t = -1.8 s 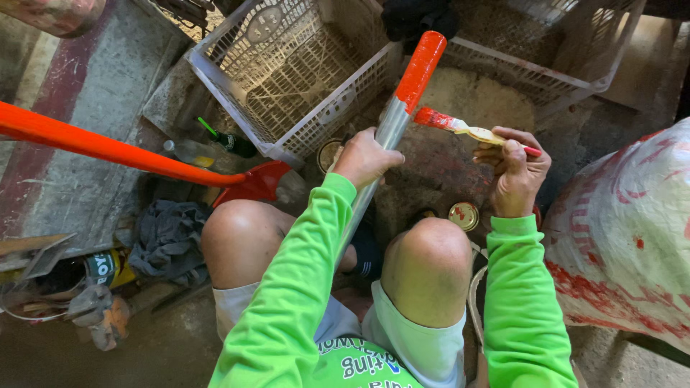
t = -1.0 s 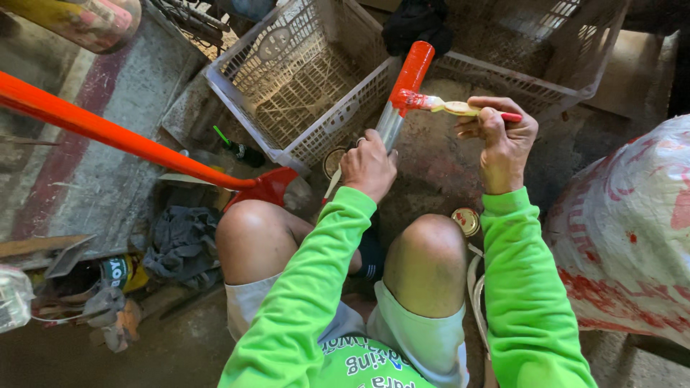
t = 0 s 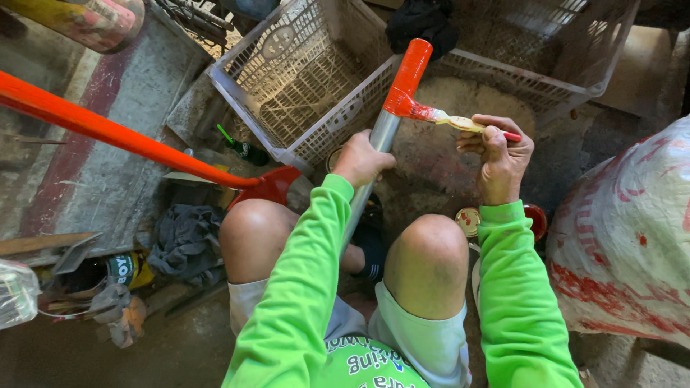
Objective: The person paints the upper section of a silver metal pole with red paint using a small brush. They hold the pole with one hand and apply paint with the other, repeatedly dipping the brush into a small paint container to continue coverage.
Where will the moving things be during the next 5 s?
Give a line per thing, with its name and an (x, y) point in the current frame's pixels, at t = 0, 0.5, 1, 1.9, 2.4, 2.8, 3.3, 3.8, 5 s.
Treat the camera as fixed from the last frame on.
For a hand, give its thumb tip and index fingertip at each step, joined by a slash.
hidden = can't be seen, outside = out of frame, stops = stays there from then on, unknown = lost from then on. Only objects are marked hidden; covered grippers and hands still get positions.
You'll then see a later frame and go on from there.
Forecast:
silver metal pole with red tip: (383, 133) (381, 137) (383, 134) (382, 134) (377, 139) (376, 145) (383, 138) stops
small paintbrush with red-coated bristles: (461, 123) (470, 123) (447, 109) (452, 120) (458, 129) (484, 130) (472, 105) (455, 106) (441, 106)
left hand: (392, 160)/(381, 146) (393, 157)/(367, 139) (393, 157)/(372, 147) (389, 159)/(371, 138) (389, 164)/(378, 150) (386, 166)/(368, 152) stops
right hand: (491, 126)/(476, 118) (505, 127)/(489, 118) (474, 108)/(460, 104) (481, 123)/(468, 115) (488, 132)/(474, 124) (526, 131)/(511, 125) (510, 85)/(498, 95) (489, 91)/(479, 99) (466, 89)/(455, 98)

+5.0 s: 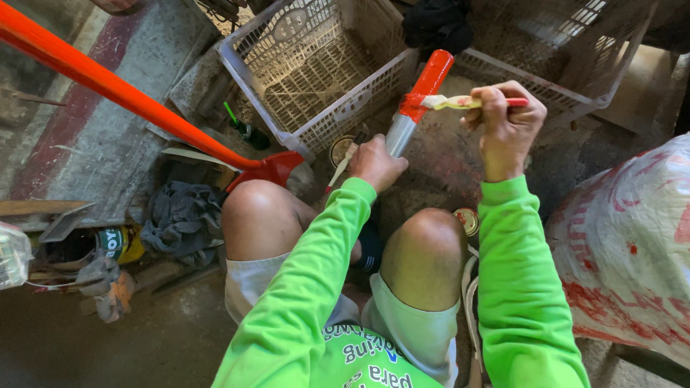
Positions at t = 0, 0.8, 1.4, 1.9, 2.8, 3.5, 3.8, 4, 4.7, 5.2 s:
small paintbrush with red-coated bristles: (464, 102) (471, 119) (478, 130) (460, 101) (466, 120) (472, 131) (476, 138) (501, 127) (467, 107) (474, 128)
right hand: (491, 87)/(478, 95) (505, 110)/(493, 115) (512, 126)/(498, 129) (491, 89)/(477, 96) (500, 112)/(484, 117) (505, 127)/(490, 130) (512, 134)/(498, 134) (542, 122)/(523, 124) (496, 96)/(482, 102) (510, 123)/(494, 125)

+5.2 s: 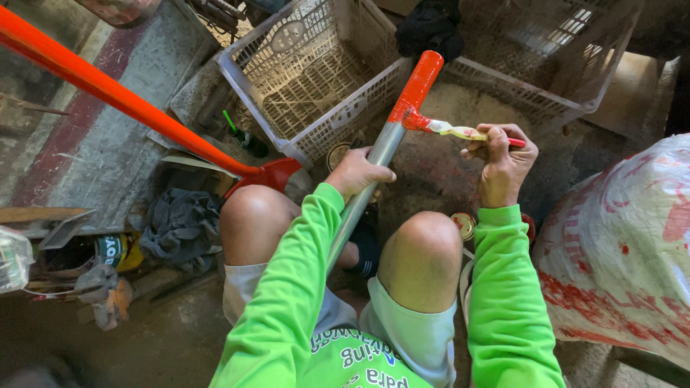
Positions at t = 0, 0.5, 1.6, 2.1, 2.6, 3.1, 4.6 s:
silver metal pole with red tip: (384, 147) (384, 147) (394, 152) (398, 151) (399, 151) (391, 152) (391, 148)
small paintbrush with red-coated bristles: (464, 133) (488, 121) (471, 121) (464, 116) (459, 113) (471, 136) (483, 131)
right hand: (498, 128)/(483, 130) (526, 112)/(509, 116) (502, 112)/(489, 114) (491, 104)/(480, 109) (482, 98)/(472, 105) (504, 132)/(492, 133) (513, 120)/(499, 125)

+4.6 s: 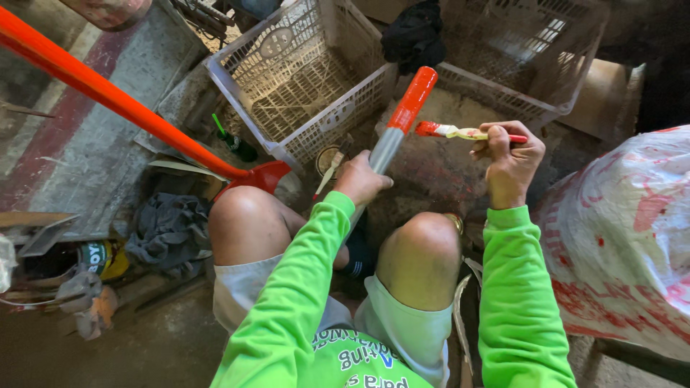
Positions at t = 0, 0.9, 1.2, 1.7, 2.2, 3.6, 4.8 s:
silver metal pole with red tip: (383, 152) (397, 157) (394, 155) (385, 158) (398, 156) (396, 158) (390, 158)
small paintbrush with red-coated bristles: (470, 134) (451, 95) (471, 113) (477, 139) (464, 91) (483, 85) (494, 65)
left hand: (390, 183)/(371, 160) (398, 182)/(379, 167) (394, 186)/(375, 165) (392, 189)/(391, 169) (392, 185)/(379, 167) (394, 187)/(377, 169) (392, 185)/(374, 165)
right hand: (497, 124)/(485, 128) (464, 73)/(459, 83) (501, 99)/(486, 104) (510, 133)/(495, 134) (484, 71)/(474, 79) (509, 69)/(498, 75) (520, 46)/(508, 56)

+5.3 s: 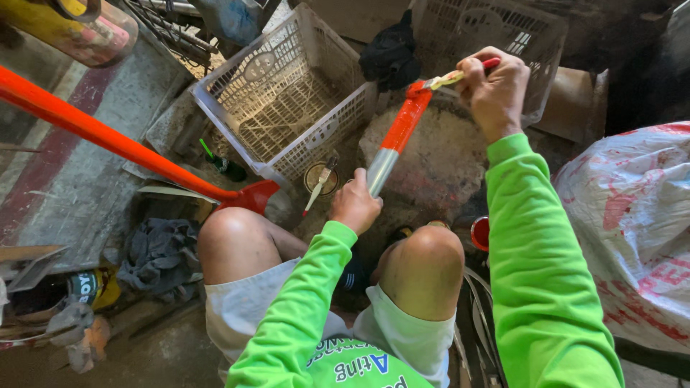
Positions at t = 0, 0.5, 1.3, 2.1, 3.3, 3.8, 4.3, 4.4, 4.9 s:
small paintbrush with red-coated bristles: (452, 78) (474, 105) (461, 85) (469, 103) (473, 112) (483, 106) (476, 112) (476, 115) (483, 127)
left hand: (378, 198)/(362, 180) (383, 207)/(377, 189) (377, 196)/(358, 182) (380, 209)/(375, 189) (378, 195)/(368, 178) (393, 204)/(363, 182) (381, 211)/(369, 187) (382, 211)/(377, 189) (373, 207)/(381, 194)
right hand: (469, 57)/(460, 67) (503, 92)/(489, 97) (484, 71)/(474, 77) (498, 92)/(484, 96) (502, 102)/(489, 106) (515, 99)/(501, 101) (507, 104)/(494, 106) (507, 107)/(494, 109) (514, 121)/(501, 122)

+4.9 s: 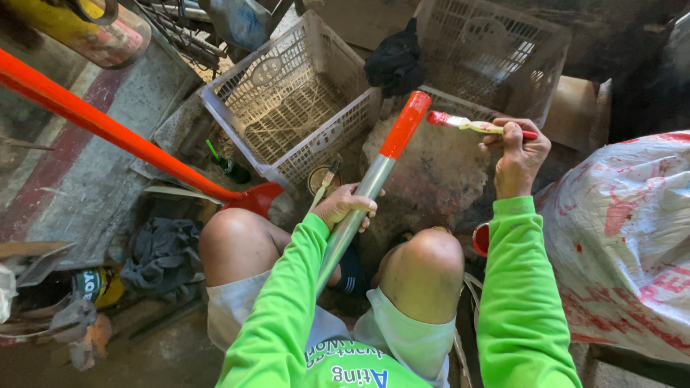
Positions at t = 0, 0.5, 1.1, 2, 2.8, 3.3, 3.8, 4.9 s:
small paintbrush with red-coated bristles: (481, 127) (465, 100) (472, 116) (473, 125) (474, 137) (493, 146) (452, 109) (470, 113)
left hand: (373, 206)/(381, 194) (387, 211)/(377, 187) (386, 204)/(365, 176) (382, 209)/(366, 181) (375, 209)/(387, 197) (389, 208)/(382, 188) (382, 197)/(361, 193) (376, 210)/(370, 199)
right hand: (512, 121)/(499, 122) (489, 85)/(476, 91) (499, 104)/(484, 108) (504, 121)/(490, 121) (506, 135)/(491, 133) (530, 145)/(515, 142) (474, 95)/(461, 101) (502, 107)/(488, 108)

